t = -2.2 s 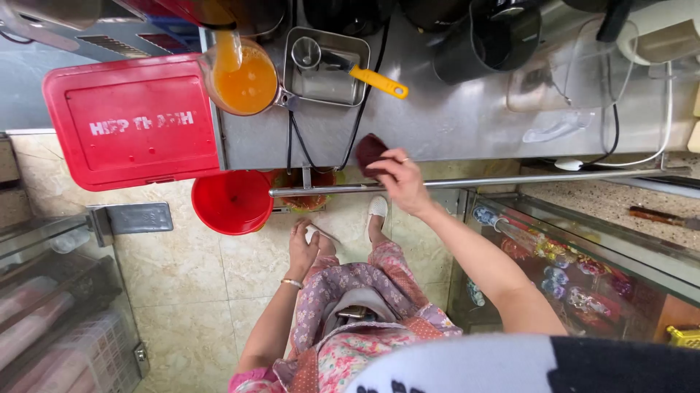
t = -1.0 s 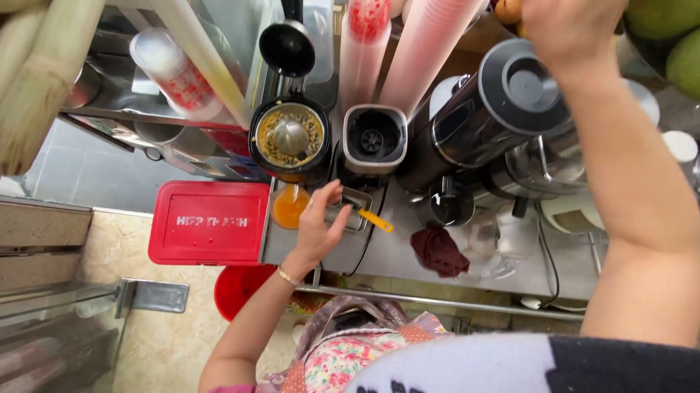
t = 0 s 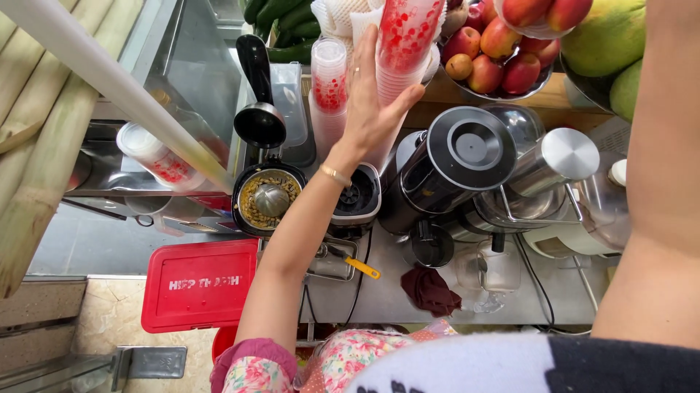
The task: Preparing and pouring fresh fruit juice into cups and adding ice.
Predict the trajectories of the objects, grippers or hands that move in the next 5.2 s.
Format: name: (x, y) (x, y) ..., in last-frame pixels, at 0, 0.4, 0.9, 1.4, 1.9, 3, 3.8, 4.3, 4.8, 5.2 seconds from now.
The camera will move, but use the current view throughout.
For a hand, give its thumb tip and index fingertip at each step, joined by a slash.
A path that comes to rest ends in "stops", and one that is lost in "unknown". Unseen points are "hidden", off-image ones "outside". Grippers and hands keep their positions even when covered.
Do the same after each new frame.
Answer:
clear plastic cup with red print: (412, 16) (420, 241) (380, 308) (389, 290) stops
clear plastic cup with red print: (407, 42) (440, 252) (444, 305) (443, 306) (431, 293) stops
black electric citrus juicer: (269, 200) (269, 200) (269, 200) (269, 200) (282, 191) (281, 216) (281, 216) (281, 214) (281, 210) (281, 201)
left hand: (420, 101)/(367, 35) (371, 262)/(378, 255) (369, 333)/(379, 324) (363, 312)/(364, 290) (258, 204)/(255, 199) (254, 233)/(234, 213) (255, 233)/(235, 214) (255, 232)/(235, 213) (254, 228)/(236, 209) (253, 212)/(238, 196)
right hand: (496, 101)/(546, 37) (480, 278)/(483, 228) (415, 328)/(430, 305) (419, 322)/(452, 303) (321, 302)/(327, 279) (281, 294)/(290, 290) (283, 295)/(291, 290) (282, 292)/(290, 287) stops

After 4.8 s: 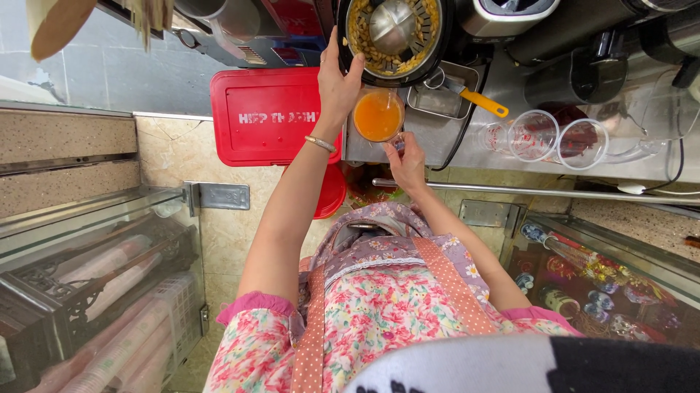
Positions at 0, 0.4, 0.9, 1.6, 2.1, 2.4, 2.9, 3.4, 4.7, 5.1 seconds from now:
clear measuring jug: (378, 116) (374, 113) (378, 108) (497, 209) (631, 221) (638, 216) (639, 213) (639, 209) (616, 189) (614, 187)
black electric citrus juicer: (394, 31) (391, 15) (389, 4) (396, 9) (386, 15) (384, 17) (384, 16) (383, 18) (379, 35) (379, 32)
left hand: (361, 57)/(333, 26) (357, 32)/(332, 4) (356, 25)/(339, 1) (356, 28)/(353, 9) (344, 36)/(342, 20) (342, 36)/(340, 18) (345, 34)/(342, 15) (345, 34)/(342, 17) (346, 35)/(336, 12) (346, 35)/(338, 12)
right hand: (386, 143)/(395, 140) (385, 141)/(393, 139) (390, 138)/(398, 135) (510, 242)/(518, 235) (635, 252)/(645, 250) (647, 243)/(659, 243) (644, 235)/(661, 235) (647, 235)/(662, 234) (610, 205)/(638, 195) (595, 205)/(624, 198)

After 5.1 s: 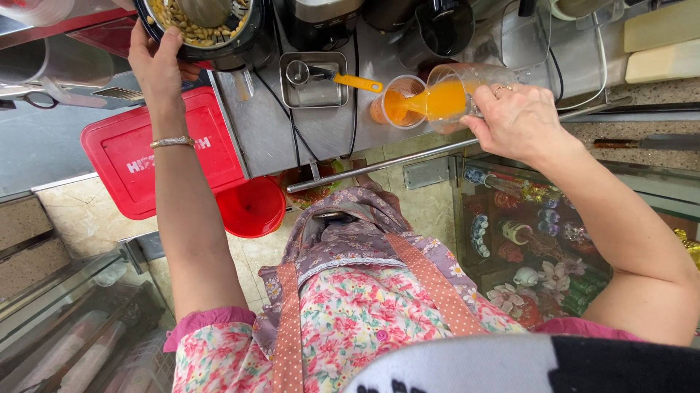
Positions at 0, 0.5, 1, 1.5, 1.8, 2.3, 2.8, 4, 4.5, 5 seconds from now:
clear measuring jug: (462, 96) (452, 95) (502, 85) (518, 80) (468, 86) (251, 129) (250, 88) stops
black electric citrus juicer: (205, 17) (203, 13) (205, 15) (203, 10) (202, 14) (209, 14) outside stops
dark plastic pitcher: (440, 31) (440, 31) (440, 31) (440, 31) (440, 31) (440, 31) (440, 31) (422, 35) outside outside
left hand: (172, 30)/(155, 9) (171, 31)/(155, 10) (172, 28)/(154, 7) (173, 28)/(153, 6) (171, 32)/(151, 11) (179, 43)/(161, 22) (311, 99)/(284, 63) (424, 131)/(404, 76) (363, 119)/(330, 93) (251, 116)/(222, 116)
right hand: (467, 120)/(486, 104) (476, 115)/(490, 96) (509, 108)/(531, 97) (491, 123)/(505, 115) (484, 120)/(499, 116) (278, 150)/(283, 138) (477, 50)/(474, 28) (442, 60)/(439, 50) (420, 10)/outside outside

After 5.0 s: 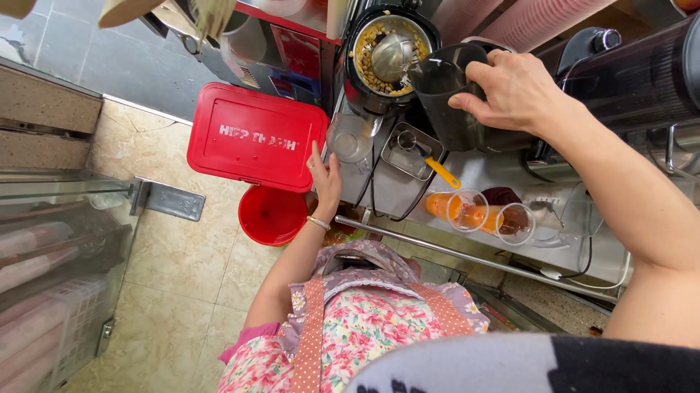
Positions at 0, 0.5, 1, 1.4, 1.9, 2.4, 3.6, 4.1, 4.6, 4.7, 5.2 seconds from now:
dark plastic pitcher: (454, 93) (455, 93) (480, 105) (523, 167) (520, 171) (511, 167) stops
small jar of white powder: hidden hidden hidden hidden hidden hidden hidden (639, 266) (486, 242) (481, 239) (481, 249)
black jar lid: hidden hidden hidden hidden hidden hidden hidden (664, 273) (522, 246) (522, 247) (517, 226)
left hand: (334, 156)/(313, 143) (346, 159)/(332, 145) (346, 158)/(331, 144) (342, 156)/(330, 142) (341, 159)/(330, 146) (364, 178)/(341, 155) (658, 242)/(693, 224) (620, 289)/(651, 239) (492, 266)/(505, 222) (487, 265)/(497, 219) (482, 264)/(492, 227)
right hand: (454, 103)/(478, 80) (448, 90)/(478, 70) (485, 140)/(507, 125) (522, 200)/(535, 189) (515, 198)/(522, 188) (567, 205)/(580, 183) (667, 227)/(678, 217) (639, 272)/(668, 248) (520, 267)/(512, 236) (524, 271)/(518, 234) (528, 244)/(516, 208)

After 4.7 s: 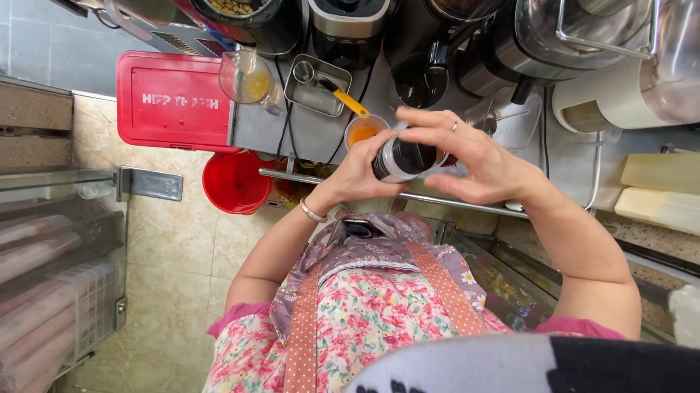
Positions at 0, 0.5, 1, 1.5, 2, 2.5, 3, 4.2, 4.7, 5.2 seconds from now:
small jar of white powder: (394, 160) (395, 171) (379, 168) (342, 176) (345, 175) (339, 170) (340, 171) (343, 171) (314, 167) (316, 172)
black jar lid: (416, 153) (418, 134) (374, 139) (330, 152) (332, 151) (325, 148) (327, 147) (329, 147) (299, 148) (300, 153)
small translucent plastic spoon: hidden hidden (388, 169) (357, 175) (357, 173) (359, 170) (362, 171) (365, 169) (367, 151) (350, 166)
left hand: (404, 188)/(408, 135) (400, 188)/(400, 143) (384, 176)/(379, 141) (351, 183)/(337, 150) (347, 182)/(336, 149) (345, 179)/(331, 148) (347, 179)/(331, 148) (349, 181)/(335, 148) (321, 179)/(306, 152) (323, 184)/(306, 154)
right hand: (427, 181)/(402, 136) (433, 152)/(414, 112) (393, 175)/(390, 164) (372, 182)/(372, 172) (365, 173)/(367, 172) (376, 172)/(376, 169) (380, 171)/(380, 169) (383, 171)/(383, 169) (385, 153)/(386, 154) (370, 166)/(369, 161)

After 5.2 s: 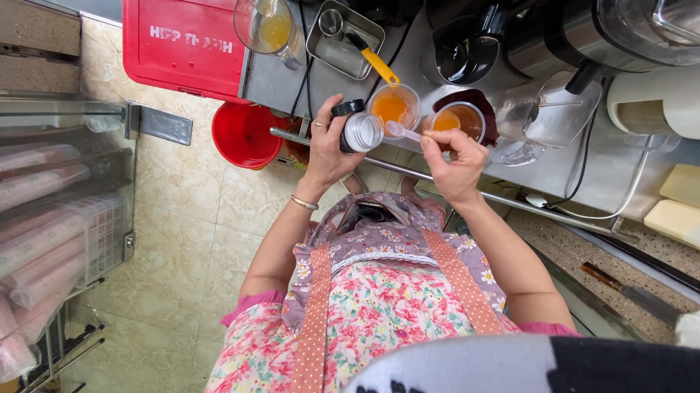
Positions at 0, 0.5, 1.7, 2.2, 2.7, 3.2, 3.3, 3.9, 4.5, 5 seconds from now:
small jar of white powder: (361, 132) (391, 146) (405, 146) (382, 142) (422, 180) (433, 163) (436, 167) (515, 201) outside hidden
black jar lid: (348, 108) (381, 118) (396, 117) (371, 114) (424, 149) (471, 162) (470, 170) (552, 211) outside hidden
small translucent plastic spoon: (404, 132) (408, 148) (433, 152) (472, 138) hidden hidden hidden hidden hidden hidden
left hand: (365, 146)/(354, 111) (388, 157)/(385, 122) (404, 158)/(403, 123) (385, 154)/(381, 118) (418, 198)/(427, 152) (430, 190)/(446, 139) (436, 196)/(456, 142) (504, 227)/(539, 183) (698, 223)/outside (412, 50)/(389, 14)
right hand: (426, 136)/(427, 130) (423, 151)/(423, 148) (458, 157)/(457, 155) (478, 157)/(483, 151) (437, 168)/(446, 144) (475, 169)/(463, 124) (460, 194)/(460, 143) (529, 224)/(557, 173) outside outside

